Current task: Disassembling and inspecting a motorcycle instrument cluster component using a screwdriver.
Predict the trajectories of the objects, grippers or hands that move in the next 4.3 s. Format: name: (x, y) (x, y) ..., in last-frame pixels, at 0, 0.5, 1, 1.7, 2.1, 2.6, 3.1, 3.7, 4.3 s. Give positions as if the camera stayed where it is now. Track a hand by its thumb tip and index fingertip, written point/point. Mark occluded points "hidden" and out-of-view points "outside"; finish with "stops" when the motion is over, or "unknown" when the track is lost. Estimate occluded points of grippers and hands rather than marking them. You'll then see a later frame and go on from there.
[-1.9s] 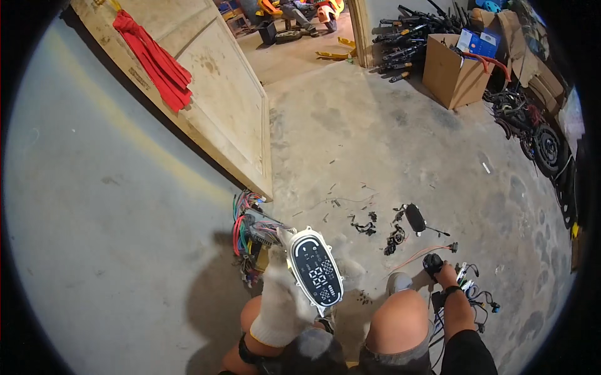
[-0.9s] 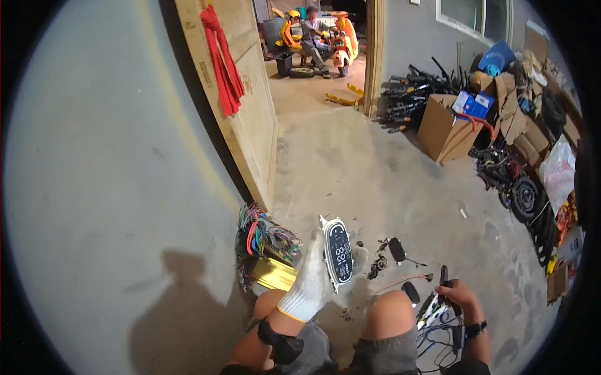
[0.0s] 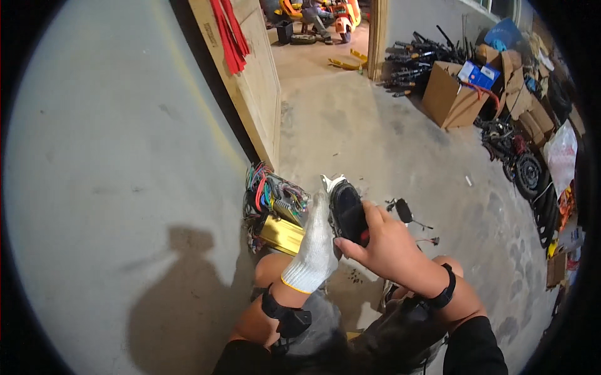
white instrument cluster with digital display: (334, 202) (351, 198) (348, 204) (378, 209) (379, 209) (379, 209) (371, 212) (331, 195) (278, 213)
dark oval cluster cover: (349, 214) (361, 205) (360, 214) (382, 216) (384, 216) (385, 215) (376, 222) (341, 203) (292, 215)
red and black screwdriver: (365, 236) (385, 223) (405, 209) (418, 221) (418, 220) (422, 221) (406, 217) (399, 241) hidden
left hand: (313, 193)/(349, 196) (373, 210)/(376, 214) (369, 216)/(373, 215) (380, 244)/(378, 225) (382, 246)/(381, 224) (384, 245)/(380, 227) (382, 238)/(381, 219) (355, 206)/(357, 211) (309, 218)/(317, 218)
right hand: (341, 245)/(366, 204) (356, 242)/(377, 201) (382, 208)/(386, 201) (397, 200)/(391, 196) (399, 193)/(394, 191) (399, 203)/(395, 194) (383, 224)/(378, 209) (367, 214)/(371, 220) (359, 274)/(366, 272)

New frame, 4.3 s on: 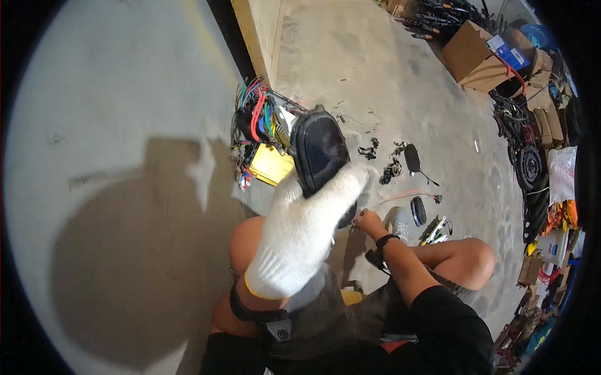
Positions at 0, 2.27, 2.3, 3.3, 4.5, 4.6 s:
white instrument cluster with digital display: (299, 155) (392, 145) (390, 145) (387, 143) (380, 151) (380, 152)
dark oval cluster cover: (322, 159) (399, 164) (397, 163) (391, 155) (384, 163) (383, 164)
left hand: (355, 171)/(361, 169) (413, 179)/(408, 166) (414, 179)/(408, 165) (398, 173)/(395, 161) (385, 185)/(370, 168) (386, 184)/(371, 167)
right hand: (356, 218)/(362, 216) (428, 162)/(430, 151) (427, 164)/(429, 152) (418, 161)/(422, 150) (422, 167)/(425, 154) (421, 168)/(424, 154)

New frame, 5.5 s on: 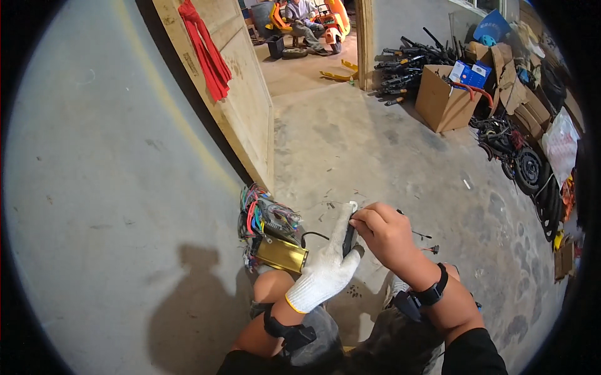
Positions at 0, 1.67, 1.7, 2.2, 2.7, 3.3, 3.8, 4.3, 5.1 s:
red and black screwdriver: hidden (418, 183) (419, 183) (411, 189) (407, 190) (409, 192) (410, 190) (411, 187) (399, 199)
left hand: (356, 250)/(342, 209) (348, 232)/(342, 215) (350, 233)/(340, 215) (358, 242)/(346, 216) (359, 240)/(349, 219) (359, 240)/(350, 215) (358, 246)/(350, 221) (360, 242)/(362, 236) (354, 246)/(353, 234)
right hand: (354, 224)/(360, 218) (424, 183)/(461, 151) (425, 181)/(463, 151) (414, 194)/(461, 157) (408, 198)/(456, 159) (411, 199)/(463, 162) (412, 196)/(460, 160) (416, 186)/(454, 158) (426, 201)/(449, 165)

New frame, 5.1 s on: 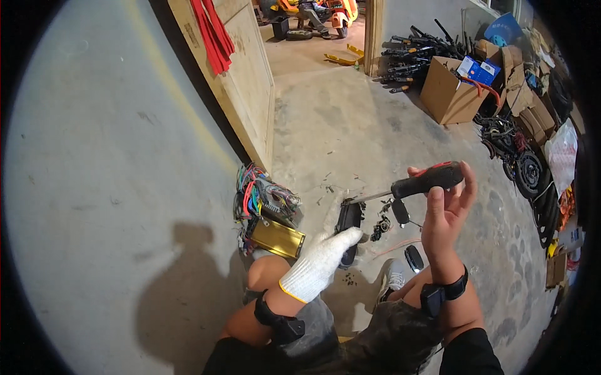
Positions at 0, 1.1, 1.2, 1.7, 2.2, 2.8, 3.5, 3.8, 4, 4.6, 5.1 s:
white instrument cluster with digital display: (343, 223) (332, 219) (337, 218) (329, 217) (327, 221) (331, 222) (331, 219) (323, 219) (325, 219) (318, 214) (327, 219)
dark oval cluster cover: (349, 229) (340, 226) (344, 225) (336, 224) (334, 228) (339, 230) (339, 227) (331, 226) (333, 225) (326, 221) (334, 227)
red and black screwdriver: (408, 187) (397, 183) (403, 186) (396, 185) (391, 192) (401, 193) (402, 196) (392, 196) (395, 190) (388, 190) (395, 195)
left hand: (356, 234)/(355, 221) (348, 229)/(337, 208) (351, 229)/(342, 204) (345, 231)/(329, 206) (342, 224)/(348, 230) (347, 235)/(344, 219) (348, 234)/(344, 218) (342, 229)/(335, 208) (344, 231)/(338, 210) (340, 227)/(329, 200) (345, 235)/(334, 209)
right hand: (438, 191)/(463, 157) (423, 185)/(437, 146) (427, 187)/(445, 150) (437, 180)/(435, 149) (435, 197)/(442, 149) (432, 205)/(446, 160) (431, 207)/(449, 158) (416, 211)/(433, 158) (436, 191)/(442, 147) (418, 198)/(423, 162) (409, 207)/(427, 172)

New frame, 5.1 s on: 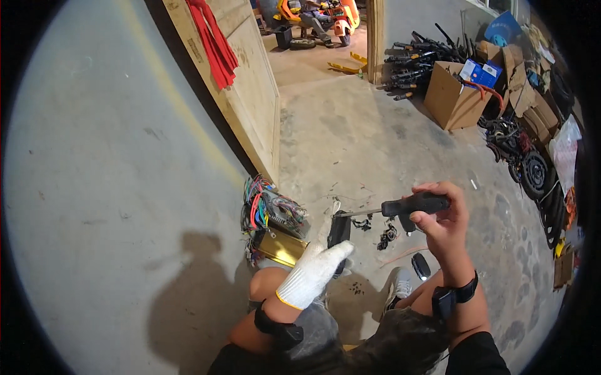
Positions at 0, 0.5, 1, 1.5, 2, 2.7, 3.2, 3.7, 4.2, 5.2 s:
white instrument cluster with digital display: (332, 232) (329, 230) (324, 226) (325, 225) (322, 225) (318, 221) (320, 221) (314, 214) (324, 212) (310, 217)
dark oval cluster cover: (339, 239) (336, 236) (332, 233) (330, 232) (327, 231) (323, 228) (325, 227) (318, 221) (328, 219) (320, 225)
red and black screwdriver: (398, 207) (396, 210) (400, 207) (396, 215) (394, 210) (390, 213) (393, 215) (388, 207) (398, 204) (392, 237)
left hand: (350, 247)/(339, 221) (347, 247)/(330, 209) (342, 245)/(318, 204) (335, 245)/(325, 218) (334, 245)/(323, 218) (332, 239)/(314, 214) (333, 241)/(311, 213) (327, 236)/(308, 209) (333, 234)/(316, 206) (325, 220)/(332, 219)
right hand: (412, 219)/(429, 184) (417, 224)/(430, 183) (422, 209)/(431, 188) (416, 230)/(424, 201) (415, 210)/(424, 188) (410, 218)/(416, 204) (411, 230)/(415, 206) (408, 220)/(416, 182) (413, 208)/(417, 193) (375, 204)/(378, 212)

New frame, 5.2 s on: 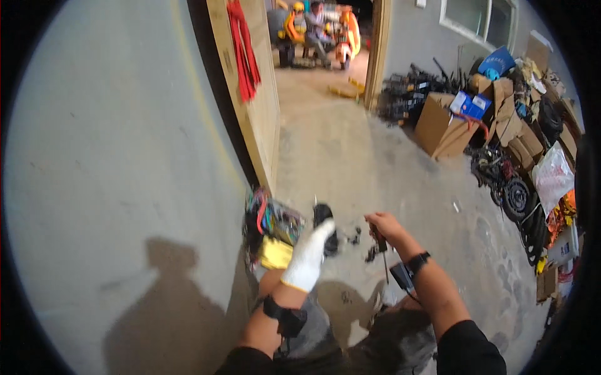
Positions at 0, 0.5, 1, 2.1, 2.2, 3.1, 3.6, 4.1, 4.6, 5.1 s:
white instrument cluster with digital display: (317, 220) (301, 228) (298, 225) (305, 228) (306, 227) (331, 220) (337, 225) (343, 230) (350, 228) (345, 226)
dark oval cluster cover: (325, 228) (310, 232) (306, 229) (313, 233) (314, 232) (337, 226) (343, 232) (348, 236) (355, 232) (349, 231)
left hand: (331, 223)/(335, 223) (303, 219)/(315, 218) (311, 230)/(309, 227) (322, 234)/(321, 228) (323, 234)/(322, 228) (326, 212)/(343, 217) (334, 217)/(349, 216) (336, 217)/(358, 222) (348, 213)/(367, 221) (342, 214)/(357, 214)
right hand: (367, 217)/(370, 224) (344, 290)/(350, 289) (338, 297)/(344, 294) (340, 295)/(344, 296) (340, 295)/(344, 296) (364, 213)/(365, 213) (368, 222)/(366, 220) (361, 230)/(359, 226) (366, 227)/(364, 224) (361, 225)/(359, 223)

